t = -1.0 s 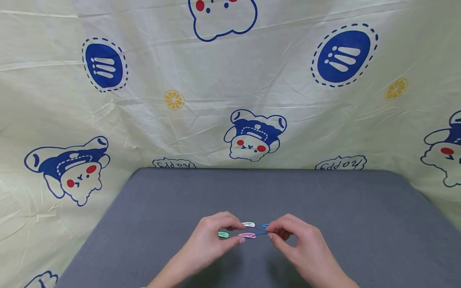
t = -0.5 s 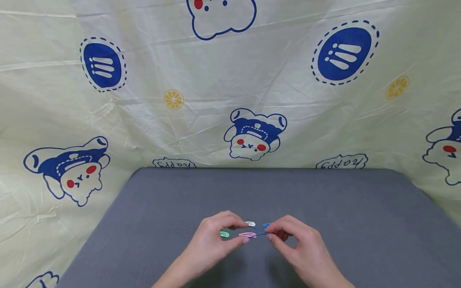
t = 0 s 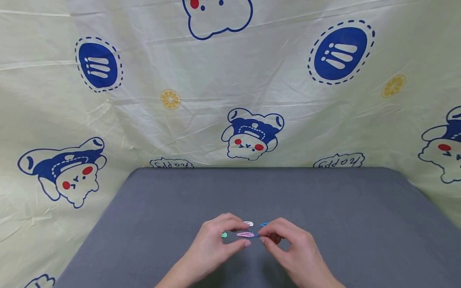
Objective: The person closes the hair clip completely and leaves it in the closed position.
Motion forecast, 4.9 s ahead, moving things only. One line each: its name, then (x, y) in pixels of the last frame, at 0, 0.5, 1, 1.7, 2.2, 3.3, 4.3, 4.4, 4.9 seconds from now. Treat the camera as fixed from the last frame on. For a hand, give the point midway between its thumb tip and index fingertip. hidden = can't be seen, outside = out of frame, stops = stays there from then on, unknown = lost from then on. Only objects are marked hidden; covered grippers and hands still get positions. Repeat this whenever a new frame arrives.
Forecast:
blue snap hair clip: (255, 237) (252, 235) (252, 232) (252, 233) (252, 237) (253, 237) (257, 231) (259, 230) (266, 225)
left hand: (259, 234) (258, 233) (257, 234) (257, 236) (257, 238) (256, 235) (259, 230) (261, 229) (268, 226)
right hand: (267, 235) (265, 236) (266, 233) (266, 233) (266, 236) (266, 237) (269, 228) (271, 227) (276, 226)

